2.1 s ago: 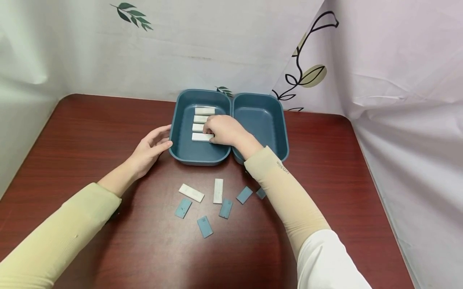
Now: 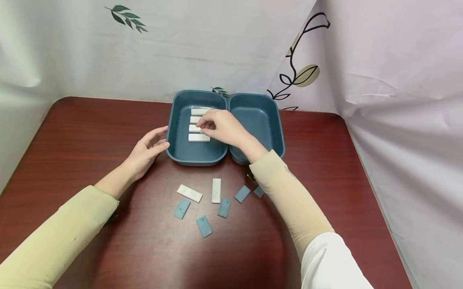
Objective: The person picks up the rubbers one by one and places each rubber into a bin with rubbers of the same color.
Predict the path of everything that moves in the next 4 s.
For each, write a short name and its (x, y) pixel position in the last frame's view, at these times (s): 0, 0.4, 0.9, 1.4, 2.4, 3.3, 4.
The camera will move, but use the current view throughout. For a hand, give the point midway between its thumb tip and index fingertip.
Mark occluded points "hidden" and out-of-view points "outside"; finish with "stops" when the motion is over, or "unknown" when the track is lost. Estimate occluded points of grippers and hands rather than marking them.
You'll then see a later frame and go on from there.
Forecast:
right hand: (194, 128) (198, 133) (207, 155) (213, 177) (209, 188) (210, 191) (215, 193)

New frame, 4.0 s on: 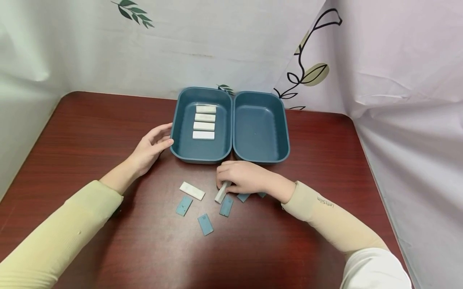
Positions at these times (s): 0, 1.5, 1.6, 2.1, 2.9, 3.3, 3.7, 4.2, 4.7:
white rectangular rubber: (222, 192) (205, 147) stops
right hand: (219, 192) (204, 146) (203, 145) (201, 140) stops

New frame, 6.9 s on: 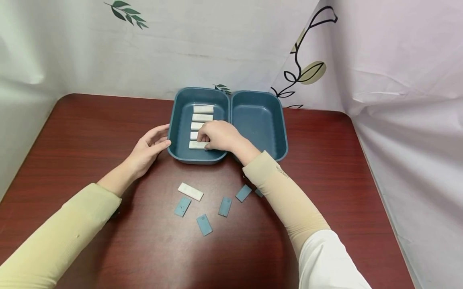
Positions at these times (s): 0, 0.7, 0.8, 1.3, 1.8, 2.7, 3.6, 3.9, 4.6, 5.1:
right hand: (196, 144) (196, 145) (196, 144) (193, 138) (189, 144) (191, 175) (191, 192) (189, 193) (187, 194) (186, 196)

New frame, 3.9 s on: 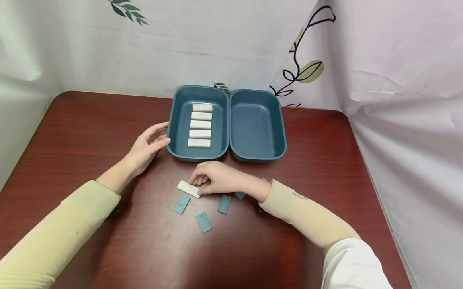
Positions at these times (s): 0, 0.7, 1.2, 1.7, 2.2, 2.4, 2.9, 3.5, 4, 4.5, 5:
white rectangular rubber: (190, 189) (189, 189) (189, 189) (189, 189) (188, 190) (188, 190) (187, 191) (188, 189) (184, 184) (191, 151) (195, 144)
right hand: (189, 191) (186, 192) (185, 194) (184, 194) (185, 194) (186, 194) (184, 195) (184, 190) (181, 185) (188, 151) (193, 144)

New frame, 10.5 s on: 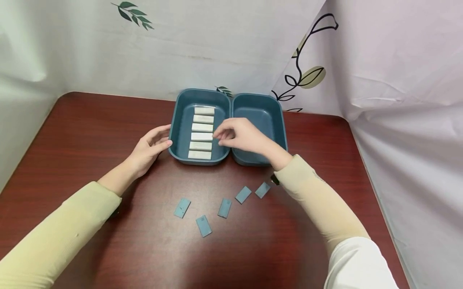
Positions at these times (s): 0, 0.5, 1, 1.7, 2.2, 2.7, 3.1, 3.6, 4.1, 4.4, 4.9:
left hand: (168, 133) (167, 133) (167, 133) (167, 134) (167, 133) (167, 133) (161, 130) (157, 141) (153, 162) (158, 175) (170, 192)
right hand: (213, 141) (248, 125) (278, 122) (287, 132) (283, 136) (280, 139) stops

